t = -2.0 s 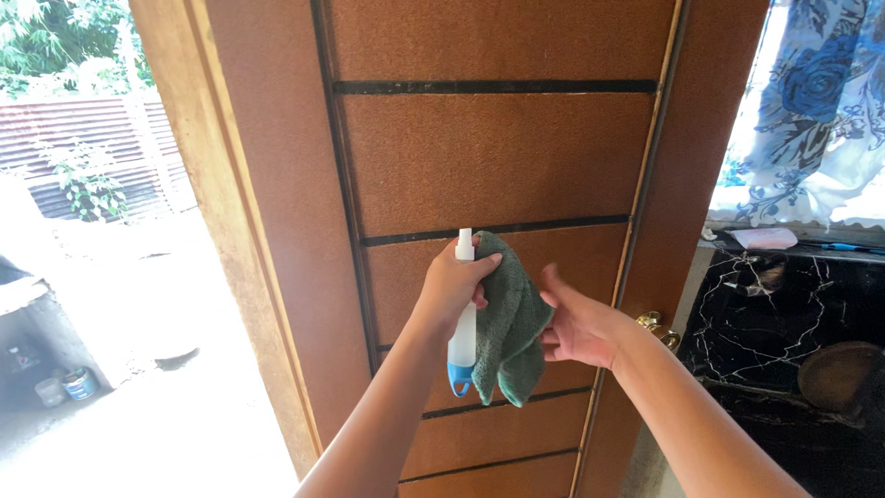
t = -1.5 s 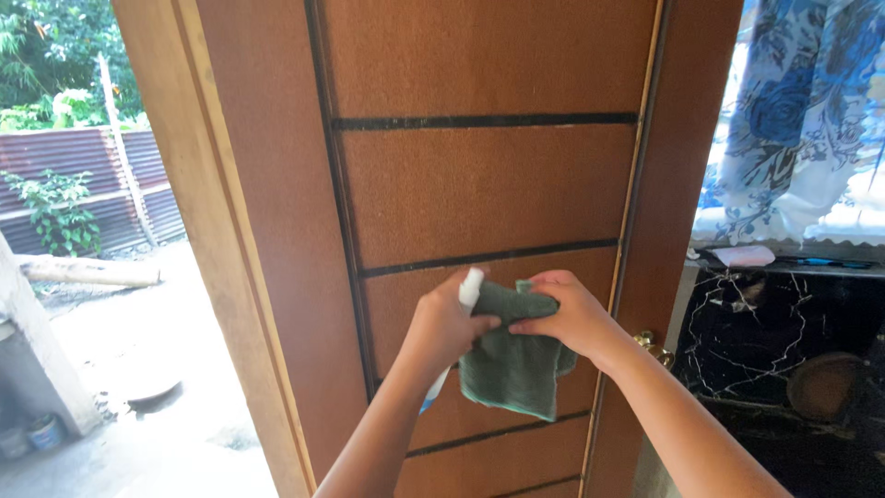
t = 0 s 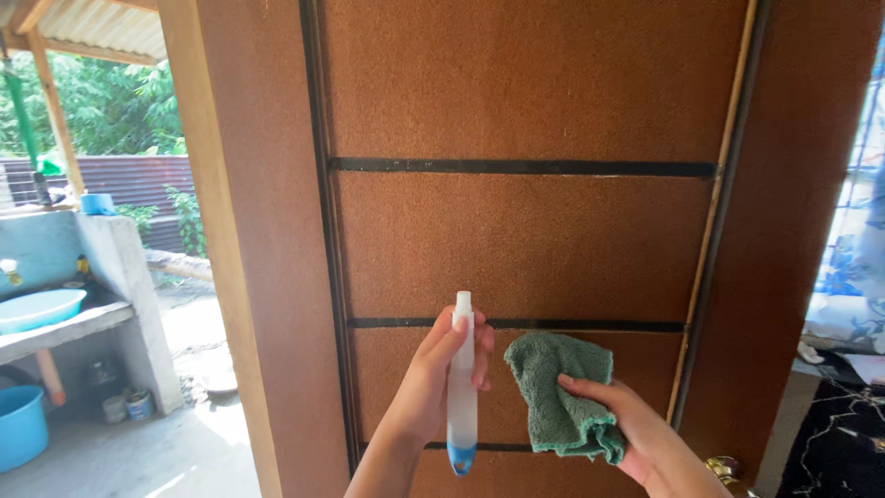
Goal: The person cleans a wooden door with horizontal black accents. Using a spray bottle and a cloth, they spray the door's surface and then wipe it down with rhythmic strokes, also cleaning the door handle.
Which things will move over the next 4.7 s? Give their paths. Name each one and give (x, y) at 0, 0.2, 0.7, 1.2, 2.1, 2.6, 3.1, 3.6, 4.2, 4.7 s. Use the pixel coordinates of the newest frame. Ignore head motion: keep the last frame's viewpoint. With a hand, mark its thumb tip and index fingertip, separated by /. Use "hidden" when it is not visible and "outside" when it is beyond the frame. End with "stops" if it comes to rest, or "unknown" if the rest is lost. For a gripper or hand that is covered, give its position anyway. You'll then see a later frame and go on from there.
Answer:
white spray bottle with blue base: (462, 383) (454, 378) (440, 357) (401, 300) (261, 292) (255, 289) (249, 295) (246, 299) (265, 300) (265, 300)
green cloth: (564, 391) (565, 376) (556, 354) (572, 290) (351, 303) (322, 224) (484, 256) (370, 304) (367, 253) (537, 189)
left hand: (460, 317)/(482, 322) (447, 304)/(487, 320) (442, 268)/(452, 318) (409, 238)/(410, 293) (273, 223)/(285, 280) (261, 220)/(278, 276) (274, 222)/(276, 280) (286, 225)/(271, 283) (296, 225)/(291, 282) (297, 228)/(284, 284)
right hand: (564, 377)/(548, 393) (561, 364)/(561, 366) (551, 344)/(557, 325) (560, 287)/(597, 267) (351, 326)/(311, 300) (333, 263)/(307, 214) (474, 272)/(482, 240) (380, 334)/(352, 298) (335, 286)/(345, 245) (511, 198)/(526, 172)

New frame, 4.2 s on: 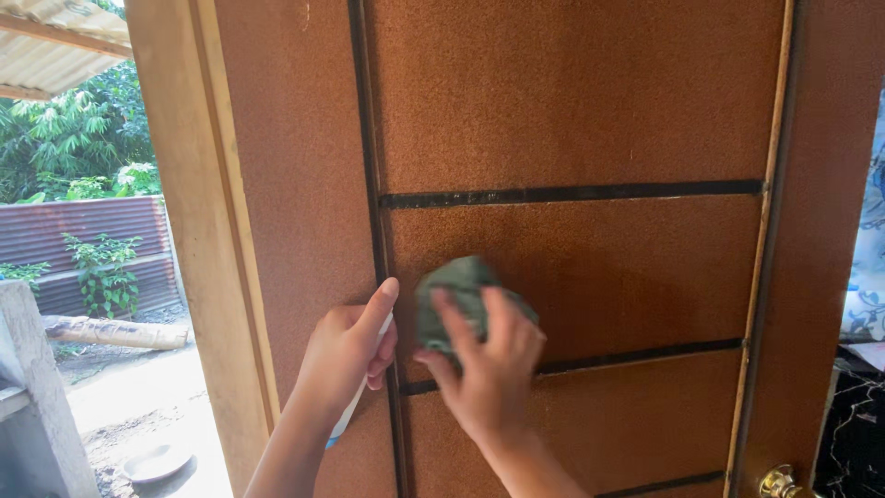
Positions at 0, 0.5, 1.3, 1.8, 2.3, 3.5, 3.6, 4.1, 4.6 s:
white spray bottle with blue base: (359, 383) (358, 382) (351, 378) (320, 285) (321, 286) (312, 296) (310, 293) (288, 316) (221, 356)
green cloth: (467, 307) (656, 220) (557, 209) (460, 219) (416, 220) (410, 288) (409, 326) (402, 306) (308, 189)
left hand: (390, 283)/(383, 354) (386, 286)/(374, 358) (379, 274)/(374, 349) (328, 161)/(344, 242) (339, 165)/(348, 247) (327, 170)/(338, 253) (332, 170)/(339, 250) (290, 201)/(312, 282) (218, 245)/(237, 320)
right hand: (425, 350)/(446, 300) (618, 231)/(645, 202) (532, 227)/(551, 192) (437, 241)/(429, 195) (390, 239)/(383, 196) (392, 328)/(384, 268) (393, 362)/(381, 313) (387, 337)/(378, 279) (313, 213)/(277, 156)

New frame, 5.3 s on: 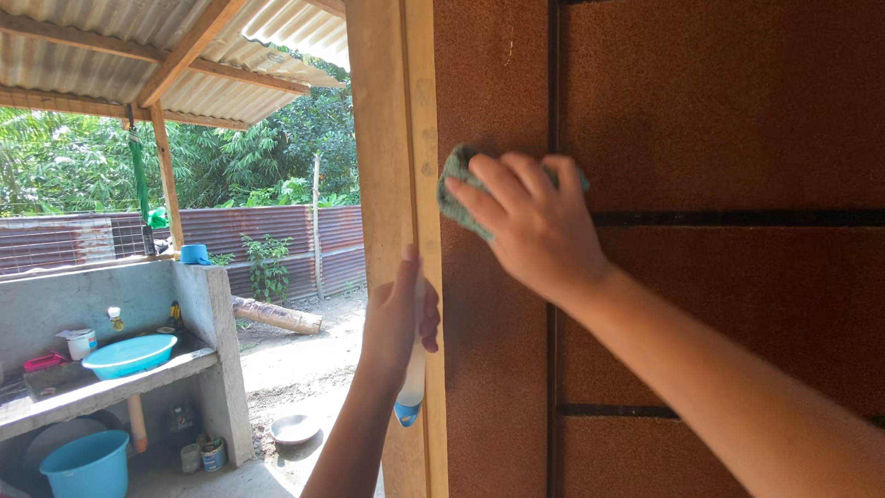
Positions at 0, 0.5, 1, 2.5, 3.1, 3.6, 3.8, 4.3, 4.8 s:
white spray bottle with blue base: (415, 346) (419, 358) (423, 361) (641, 365) (752, 347) outside outside (797, 314) (679, 311)
green cloth: (484, 191) (489, 366) (492, 346) (673, 276) outside outside outside outside (731, 249)
left hand: (409, 247)/(427, 309) (414, 248)/(432, 313) (405, 258)/(433, 322) (656, 255)/(656, 336) (763, 227)/(761, 313) outside outside (820, 221)/(825, 291) (660, 208)/(674, 275)
right hand: (476, 223)/(455, 189) (469, 398)/(442, 393) (476, 370)/(457, 355) (647, 311)/(662, 263) outside outside outside outside (705, 265)/(730, 218)

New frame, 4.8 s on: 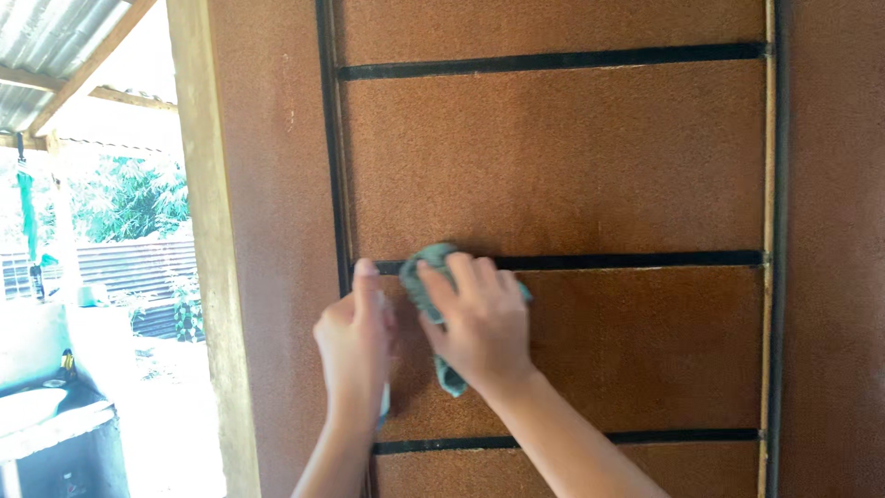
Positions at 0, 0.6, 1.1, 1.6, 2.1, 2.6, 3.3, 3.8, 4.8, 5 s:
white spray bottle with blue base: (384, 357) (315, 372) (282, 371) (305, 386) (479, 400) (649, 407) (665, 401) (675, 397) (548, 460) (537, 459)
green cloth: (442, 297) (435, 298) (392, 299) (417, 308) (706, 319) (769, 368) (813, 398) (844, 295) (707, 334) (674, 414)
left hand: (363, 265)/(391, 323) (313, 281)/(329, 344) (265, 281)/(286, 346) (292, 287)/(310, 351) (480, 297)/(492, 367) (669, 290)/(672, 367) (743, 323)/(745, 393) (703, 370)/(680, 429) (540, 391)/(557, 447) (526, 396)/(546, 448)
right hand: (430, 312)/(432, 271) (426, 309)/(430, 277) (381, 300)/(378, 266) (404, 322)/(400, 285) (694, 305)/(714, 282) (763, 361)/(793, 329) (806, 393)/(839, 367) (843, 276)/(877, 247) (697, 353)/(689, 316) (661, 436)/(639, 409)

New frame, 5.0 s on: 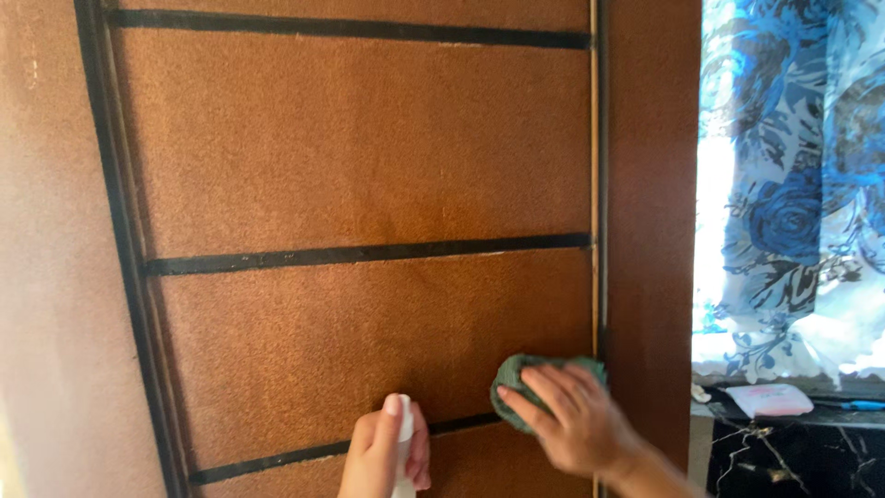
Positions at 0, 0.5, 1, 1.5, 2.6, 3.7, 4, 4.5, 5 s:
white spray bottle with blue base: (404, 462) (398, 469) (326, 495) outside outside outside outside outside outside
green cloth: (534, 387) (467, 407) (419, 310) (378, 298) (200, 489) outside outside outside outside
left hand: (391, 395)/(415, 446) (384, 404)/(407, 463) (310, 427)/(339, 477) (261, 438)/(294, 486) outside outside outside outside outside
right hand: (525, 410)/(502, 389) (446, 435)/(431, 416) (411, 332)/(392, 309) (375, 321)/(341, 306) outside outside outside outside outside

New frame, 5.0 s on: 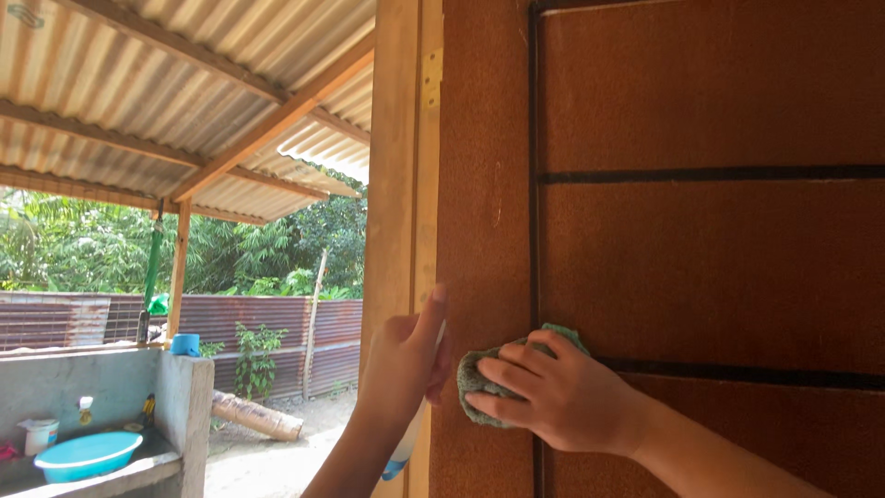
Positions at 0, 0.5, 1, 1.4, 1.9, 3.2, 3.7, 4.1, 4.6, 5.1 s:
white spray bottle with blue base: (418, 404) (444, 356) (467, 299) (458, 268) (425, 238) (444, 193) (485, 187) (535, 147) (549, 91) (555, 77)
green cloth: (505, 378) (531, 165) (529, 160) (539, 150) (502, 183) (484, 250) (599, 37) (602, 124) (600, 17) outside
left hand: (437, 287)/(433, 368) (471, 244)/(461, 309) (484, 199)/(487, 256) (479, 167)/(477, 217) (392, 128)/(437, 198) (429, 83)/(459, 152) (482, 73)/(500, 139) (533, 23)/(552, 98) outside/(568, 41) outside/(574, 16)
right hand: (500, 409)/(472, 398) (521, 180)/(499, 154) (518, 174)/(499, 146) (511, 151)/(502, 124) (458, 219)/(453, 196) (477, 274)/(454, 275) (586, 52)/(566, 37) (596, 147)/(578, 134) (588, 34)/(566, 31) (639, 10)/outside

